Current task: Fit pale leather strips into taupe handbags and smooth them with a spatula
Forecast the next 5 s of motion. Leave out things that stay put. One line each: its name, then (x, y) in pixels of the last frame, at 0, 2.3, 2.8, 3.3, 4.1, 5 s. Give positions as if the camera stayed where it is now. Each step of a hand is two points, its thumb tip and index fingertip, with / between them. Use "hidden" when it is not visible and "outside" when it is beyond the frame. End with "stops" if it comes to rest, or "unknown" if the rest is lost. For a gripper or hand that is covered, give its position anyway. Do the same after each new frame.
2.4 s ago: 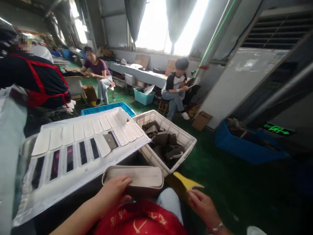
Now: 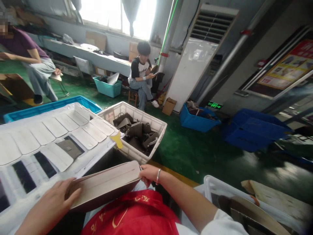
taupe handbag: (106, 187) (110, 178) hidden hidden (108, 184) (107, 185)
pale leather strip: (106, 184) (111, 178) hidden hidden (108, 183) (107, 184)
left hand: (80, 184)/(79, 178) (105, 192)/(107, 178) unknown

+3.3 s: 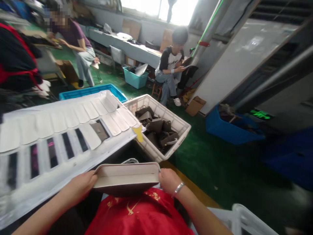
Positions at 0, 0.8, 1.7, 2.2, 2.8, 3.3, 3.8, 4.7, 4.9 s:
taupe handbag: hidden (129, 178) (128, 179) (129, 177) (129, 178) (132, 177) (127, 178) (120, 180) (121, 177)
pale leather strip: hidden (129, 177) (128, 178) (129, 177) (129, 178) (132, 179) (128, 180) (118, 183) (120, 180)

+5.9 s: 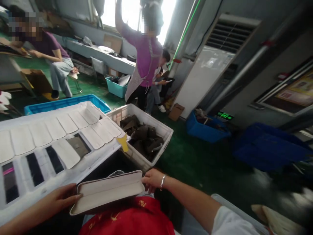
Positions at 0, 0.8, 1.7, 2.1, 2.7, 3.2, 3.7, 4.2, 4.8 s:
taupe handbag: (109, 194) (114, 198) (108, 196) (108, 194) (106, 194) (110, 193) (106, 197) stops
pale leather strip: (109, 196) (116, 198) (109, 196) (109, 195) (106, 194) (110, 193) (104, 199) stops
right hand: (140, 178)/(144, 183) (139, 178)/(141, 180) (132, 176)/(128, 175) (120, 178)/(116, 178) (95, 183)/(92, 184) (115, 179)/(113, 177) (140, 198)/(140, 198) (141, 197)/(142, 199) (138, 193)/(141, 205)

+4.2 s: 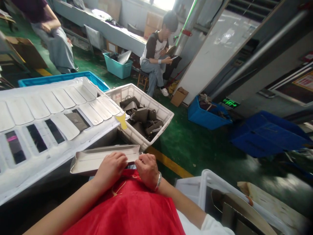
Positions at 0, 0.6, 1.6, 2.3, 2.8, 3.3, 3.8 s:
taupe handbag: (106, 161) (106, 160) (105, 155) (103, 153) (102, 153) (100, 154) (99, 154)
pale leather strip: (103, 162) (103, 161) (104, 156) (104, 153) (103, 152) (100, 152) (99, 152)
left hand: (127, 163)/(127, 164) (128, 160)/(128, 163) (120, 157)/(118, 162) (107, 158)/(104, 162) (103, 156)/(102, 161) (85, 158)/(84, 162) (84, 158)/(82, 160)
right hand: (137, 163)/(138, 165) (134, 161)/(137, 170) (128, 155)/(124, 165) (118, 153)/(114, 165) (108, 155)/(106, 167) (100, 156)/(97, 170) (92, 158)/(88, 172)

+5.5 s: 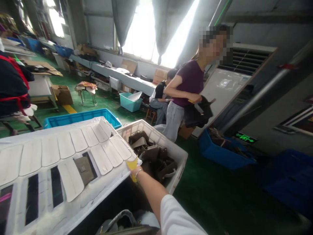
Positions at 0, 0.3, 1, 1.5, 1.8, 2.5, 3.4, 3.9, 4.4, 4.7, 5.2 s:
yellow plastic spatula: hidden (152, 169) outside (161, 234) (159, 232) outside outside outside (168, 224) (173, 214) outside

